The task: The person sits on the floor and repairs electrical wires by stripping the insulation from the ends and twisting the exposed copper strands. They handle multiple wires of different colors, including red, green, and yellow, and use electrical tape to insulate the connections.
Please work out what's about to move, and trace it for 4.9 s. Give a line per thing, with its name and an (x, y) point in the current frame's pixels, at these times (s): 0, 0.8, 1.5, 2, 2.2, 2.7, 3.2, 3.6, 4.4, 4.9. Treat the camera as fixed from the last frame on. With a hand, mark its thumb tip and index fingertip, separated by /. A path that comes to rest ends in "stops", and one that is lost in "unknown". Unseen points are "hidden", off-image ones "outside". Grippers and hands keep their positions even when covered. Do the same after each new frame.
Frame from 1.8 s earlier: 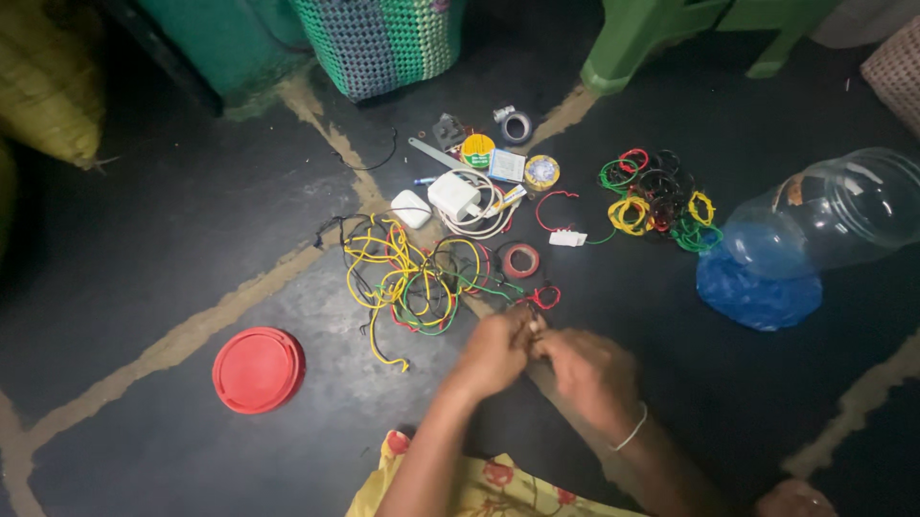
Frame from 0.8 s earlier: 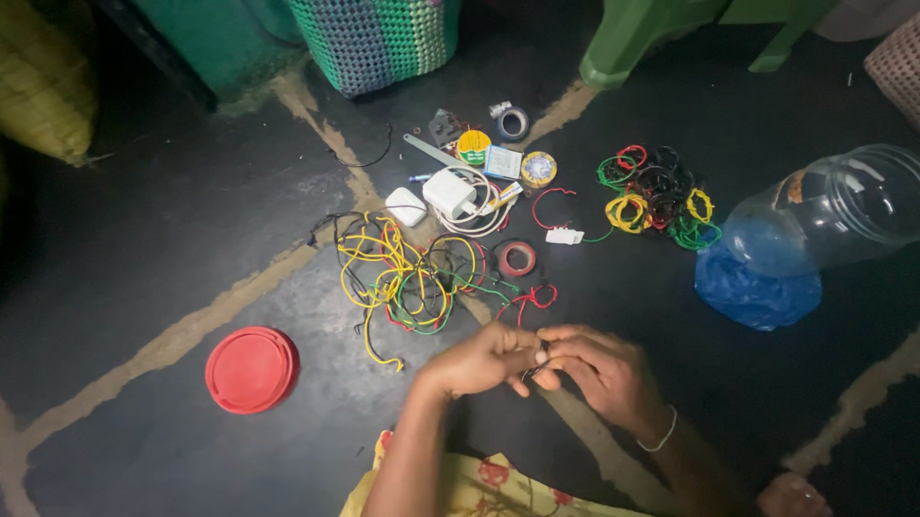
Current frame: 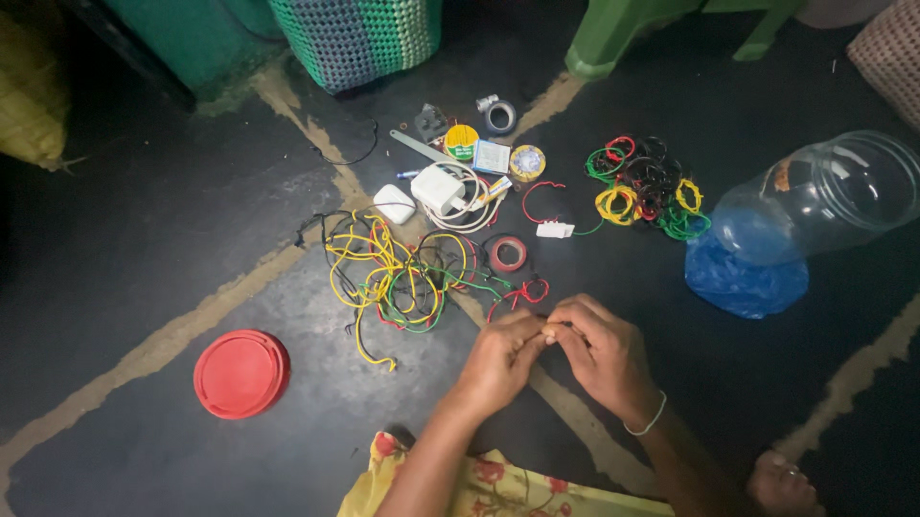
thin black wire: (546, 330) (536, 330) (549, 351) (537, 336) (535, 326) (546, 327) (546, 326) (546, 328) (547, 366) (538, 340)
left hand: (550, 337)/(548, 332) (550, 335)/(553, 322) (542, 340)/(550, 314) (526, 317)/(524, 306) (521, 315)/(519, 302) (533, 319)/(533, 313) (535, 318)/(544, 328) (539, 313)/(547, 331) (551, 332)/(558, 352) (526, 313)/(532, 347)
right hand: (554, 323)/(554, 319) (557, 316)/(555, 314) (569, 316)/(561, 324) (548, 333)/(550, 306) (544, 337)/(540, 309) (551, 324)/(559, 311) (552, 327)/(544, 302) (557, 319)/(551, 310) (560, 332)/(553, 333) (558, 320)/(548, 314)

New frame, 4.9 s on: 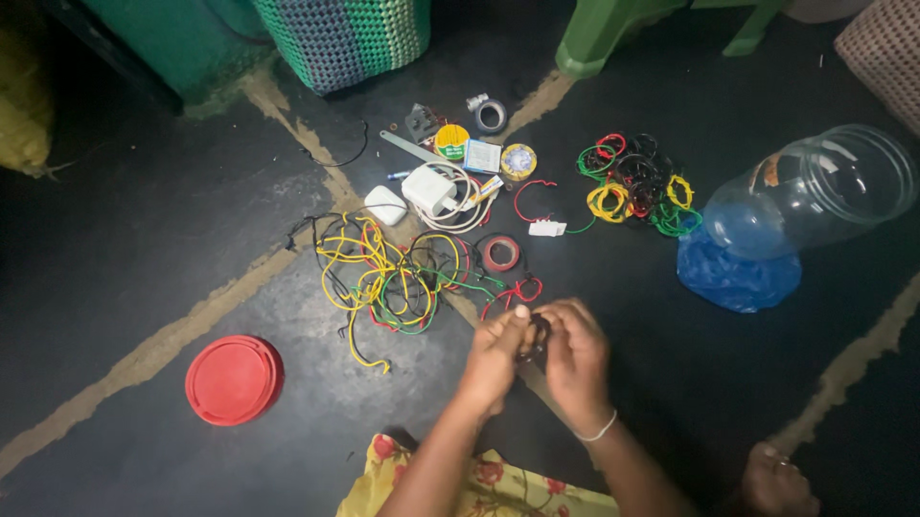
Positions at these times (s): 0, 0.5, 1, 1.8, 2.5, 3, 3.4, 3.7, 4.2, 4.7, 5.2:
thin black wire: (533, 337) (545, 346) (542, 341) (544, 336) (563, 327) (555, 350) (565, 337) (546, 329) (583, 311) hidden hidden
thin black wire: hidden hidden hidden hidden hidden hidden hidden hidden hidden (506, 280) (546, 267)
left hand: (521, 310)/(527, 344) (534, 316)/(544, 341) (534, 318)/(530, 335) (543, 323)/(538, 339) (524, 314)/(546, 336) (550, 365)/(558, 368) (560, 354)/(555, 368) (538, 326)/(535, 319) (495, 313)/(485, 307) (498, 318)/(487, 294) (513, 297)/(504, 258)
right hand: (552, 317)/(542, 312) (544, 325)/(549, 332) (555, 341)/(536, 341) (545, 340)/(555, 339) (577, 320)/(564, 309) (558, 335)/(547, 335) (577, 324)/(564, 314) (558, 338)/(564, 330) (591, 304)/(591, 301) (540, 293)/(544, 262) (592, 255)/(581, 253)

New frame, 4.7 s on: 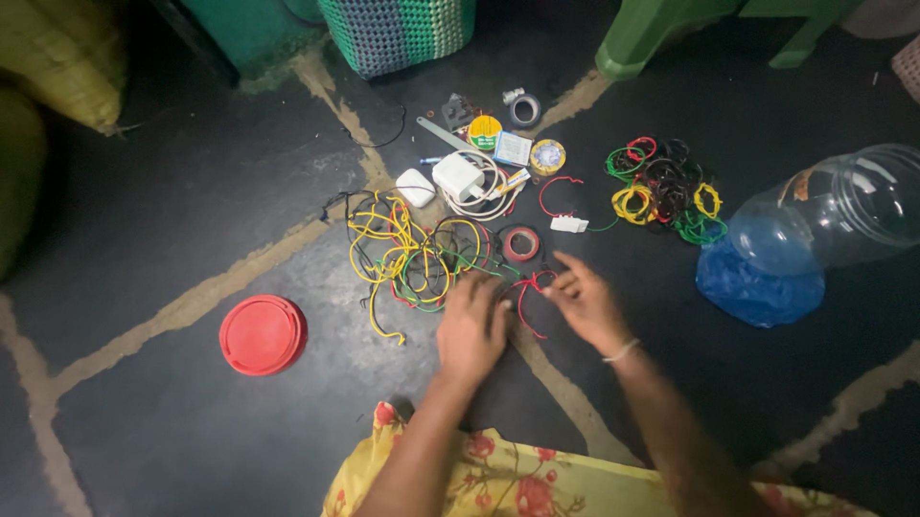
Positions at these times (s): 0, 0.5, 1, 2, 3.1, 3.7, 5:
thin black wire: (515, 270) (554, 259) (615, 234) (576, 279) (577, 291) (603, 297) (561, 278)
tangle of yellow, green and black wires: (410, 256) (407, 257) (394, 244) (389, 252) stops
left hand: (504, 306)/(495, 282) (521, 290)/(516, 251) (517, 270)/(502, 235) (559, 285)/(561, 247) (562, 318)/(568, 300) (582, 317)/(586, 307) (531, 272)/(563, 292)
right hand: (548, 289)/(555, 259) (599, 252)/(589, 249) (761, 226)/(748, 230) (612, 275)/(594, 280) (602, 263)/(597, 261) (636, 253)/(633, 251) (597, 278)/(587, 280)

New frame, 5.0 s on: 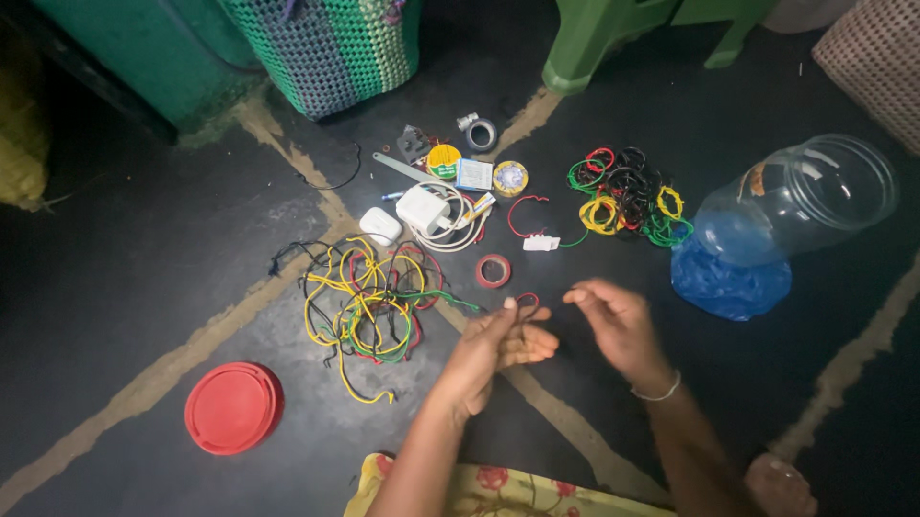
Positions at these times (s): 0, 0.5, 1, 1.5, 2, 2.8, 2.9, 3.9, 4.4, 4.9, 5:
thin black wire: (543, 302) (576, 319) (499, 324) (576, 323) (492, 310) (524, 315) (498, 305) (521, 325) (530, 336) (537, 340) (541, 342)
left hand: (513, 301)/(546, 315) (574, 356)/(589, 357) (462, 281)/(475, 282) (555, 338)/(572, 341) (467, 286)/(481, 291) (506, 299)/(525, 305) (483, 288)/(498, 293) (511, 298)/(529, 303) (531, 325)/(533, 333) (538, 343)/(541, 360) (539, 346)/(546, 354)
right hand: (578, 296)/(569, 298) (587, 284)/(581, 285) (557, 353)/(552, 349) (605, 302)/(599, 300) (543, 350)/(545, 353) (569, 331)/(564, 329) (554, 358)/(547, 357) (541, 341)/(531, 328) (541, 335)/(538, 333) (549, 335)/(552, 336) (554, 330)/(555, 332)

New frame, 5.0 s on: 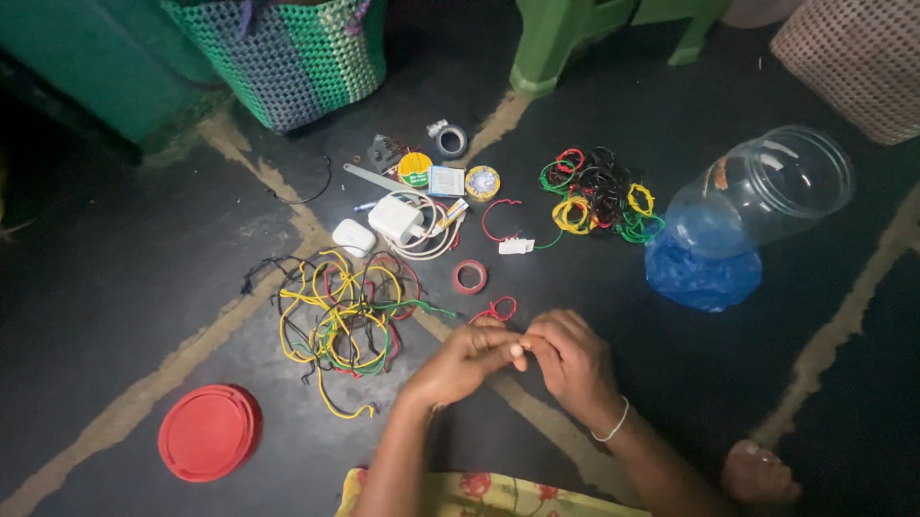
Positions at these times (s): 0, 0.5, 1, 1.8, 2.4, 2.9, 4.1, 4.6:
thin black wire: (520, 346) (523, 342) (529, 337) (521, 323) (528, 332) (523, 341) (522, 338) (532, 329)
left hand: (518, 350)/(526, 357) (521, 356)/(526, 342) (514, 334)/(519, 309) (510, 328)/(519, 321) (519, 334)/(532, 332) (513, 352)/(525, 329) (513, 331)/(511, 329) (515, 327)/(511, 326)
right hand: (532, 333)/(533, 335) (533, 334)/(535, 337) (537, 314)/(533, 321) (530, 330)/(521, 315) (533, 331)/(528, 316) (528, 332)/(531, 338) (530, 319)/(527, 323) (557, 310)/(539, 317)

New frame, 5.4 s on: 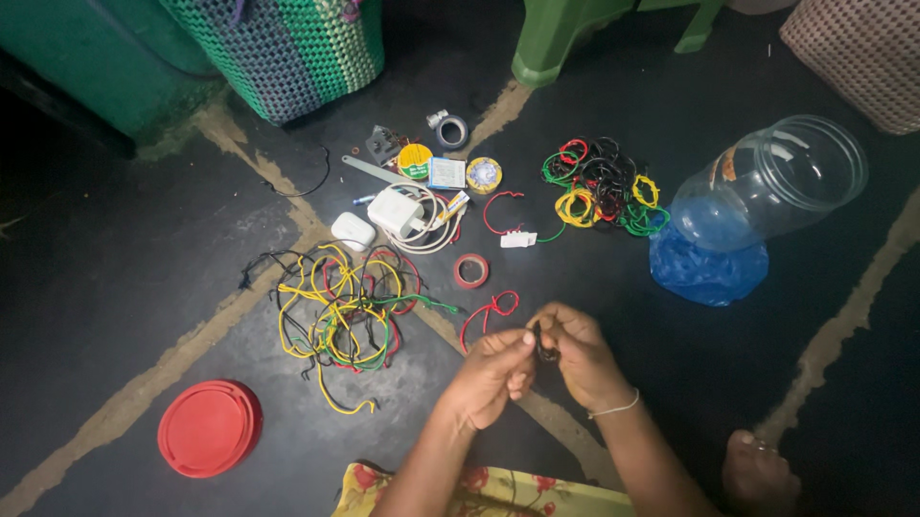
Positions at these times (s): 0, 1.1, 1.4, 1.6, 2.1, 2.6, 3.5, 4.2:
thin black wire: (543, 342) (532, 331) (532, 323) (546, 313) hidden hidden hidden hidden
small red wire coil: (505, 302) (505, 302) (505, 302) (505, 302) (505, 302) (527, 307) (594, 239) (594, 239)
left hand: (530, 337)/(544, 349) (516, 326)/(518, 330) (514, 323)/(518, 315) (473, 306)/(466, 290) (437, 317)/(434, 302) (442, 319)/(439, 300) (453, 314)/(445, 300) (462, 304)/(470, 293)
right hand: (542, 317)/(536, 326) (558, 305)/(539, 315) (544, 319)/(536, 320) (557, 308)/(551, 309) (523, 300)/(520, 295) (537, 301)/(537, 299) (479, 358)/(474, 335) (536, 292)/(530, 284)

